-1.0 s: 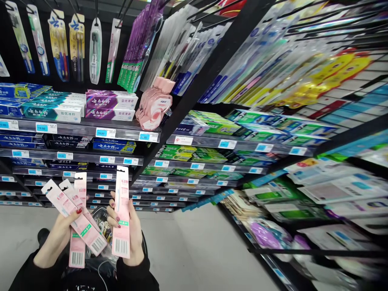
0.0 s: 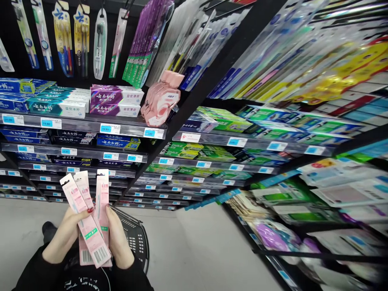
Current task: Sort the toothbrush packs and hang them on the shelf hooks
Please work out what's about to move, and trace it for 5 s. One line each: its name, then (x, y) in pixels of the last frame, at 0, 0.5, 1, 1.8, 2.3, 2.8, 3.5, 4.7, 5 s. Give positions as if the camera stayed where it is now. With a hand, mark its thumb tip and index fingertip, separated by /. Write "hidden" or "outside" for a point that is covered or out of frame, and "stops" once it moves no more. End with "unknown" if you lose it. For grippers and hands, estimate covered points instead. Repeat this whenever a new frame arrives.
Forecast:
bunch of pink toothbrush packs: (87, 221) (90, 222) (96, 212) (100, 211) (105, 211) (108, 210) (110, 213) (117, 208) (115, 207)
left hand: (92, 208)/(91, 199) (94, 206)/(93, 194) (105, 198)/(105, 186) (108, 192)/(109, 184) (114, 190)/(113, 171) (118, 191)/(116, 169) (122, 189)/(121, 169) (111, 174)/(122, 176) (110, 175)/(122, 177)
right hand: (106, 202)/(96, 203) (96, 207)/(85, 209) (109, 200)/(94, 196) (114, 197)/(98, 196) (125, 204)/(106, 193) (134, 208)/(115, 188) (135, 204)/(113, 185) (134, 199)/(115, 190) (134, 198)/(114, 190)

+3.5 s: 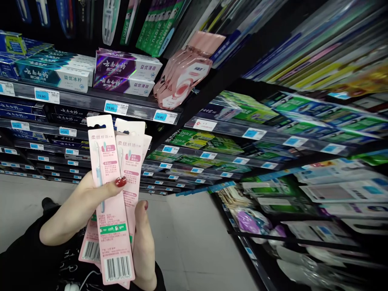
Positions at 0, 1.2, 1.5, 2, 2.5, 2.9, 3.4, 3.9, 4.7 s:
bunch of pink toothbrush packs: (112, 202) (119, 195) (117, 194) (115, 194) (115, 195) (116, 195) (117, 193) (118, 191) (119, 189)
left hand: (128, 176)/(127, 153) (115, 158)/(126, 160) (113, 159)/(126, 162) (111, 160)/(124, 164) (112, 160)/(123, 163) (111, 160)/(124, 163) (112, 160)/(124, 162) (114, 158)/(126, 162) (115, 157)/(126, 161)
right hand: (143, 194)/(116, 170) (138, 187)/(117, 175) (139, 186)/(116, 175) (136, 187)/(116, 176) (137, 187)/(116, 174) (136, 184)/(117, 172) (136, 184)/(116, 172) (137, 182)/(117, 170) (139, 176)/(120, 167)

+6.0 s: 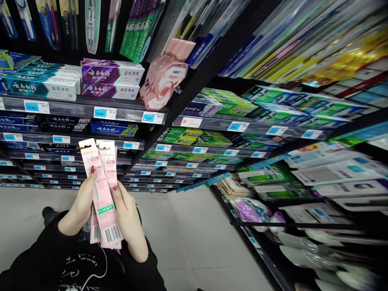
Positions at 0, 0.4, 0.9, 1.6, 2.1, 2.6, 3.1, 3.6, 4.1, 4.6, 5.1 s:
bunch of pink toothbrush packs: (103, 194) (103, 195) (105, 204) (101, 195) (96, 198) (86, 196) (79, 198) (82, 196) (87, 199) (93, 204) (93, 199)
left hand: (98, 169)/(109, 169) (94, 170)/(108, 170) (107, 189)/(107, 179) (97, 186)/(105, 180) (100, 182)/(101, 176) (96, 188)/(96, 180) (89, 189)/(90, 179) (91, 187)/(92, 177) (92, 188)/(94, 172) (96, 196)/(97, 176) (99, 187)/(102, 181)
right hand: (114, 185)/(106, 175) (113, 187)/(105, 179) (116, 191)/(122, 175) (101, 210)/(109, 184) (107, 206)/(106, 188) (113, 192)/(110, 187) (121, 191)/(118, 188) (120, 188)/(119, 187) (119, 187)/(118, 193) (106, 202)/(101, 192) (96, 205)/(98, 205)

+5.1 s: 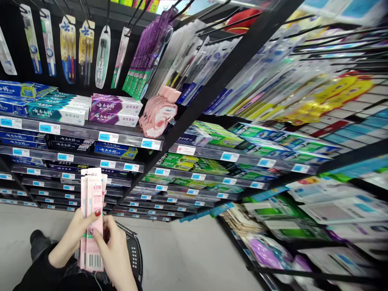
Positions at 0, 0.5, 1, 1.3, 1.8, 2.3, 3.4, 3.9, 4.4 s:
bunch of pink toothbrush packs: (93, 220) (86, 216) (92, 216) (94, 215) (92, 214) (96, 218) (86, 206) (80, 203) (83, 206)
left hand: (99, 208)/(103, 201) (92, 201)/(97, 198) (93, 202)/(96, 197) (95, 203)/(98, 198) (94, 200)/(99, 191) (95, 203)/(100, 199) (90, 202)/(93, 200) (83, 197)/(85, 198) (76, 194)/(83, 200)
right hand: (96, 228)/(98, 227) (116, 217)/(115, 207) (114, 214)/(114, 214) (110, 217)/(110, 200) (118, 214)/(121, 199) (110, 217)/(113, 200) (90, 233)/(92, 225) (90, 235)/(90, 220) (92, 231)/(87, 228)

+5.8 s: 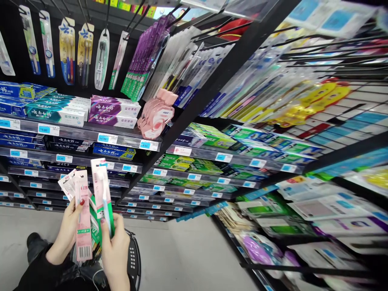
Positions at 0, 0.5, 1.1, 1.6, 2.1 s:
bunch of pink toothbrush packs: (84, 213) (90, 210) (88, 212) (85, 205) (88, 202)
left hand: (85, 200)/(84, 193) (89, 204)/(89, 194) (91, 205)/(92, 202) (88, 204)/(90, 203) (92, 209)/(94, 206)
right hand: (106, 219)/(107, 218) (110, 218)/(110, 213) (97, 228)/(99, 227) (90, 231)/(91, 226) (92, 234)/(86, 231)

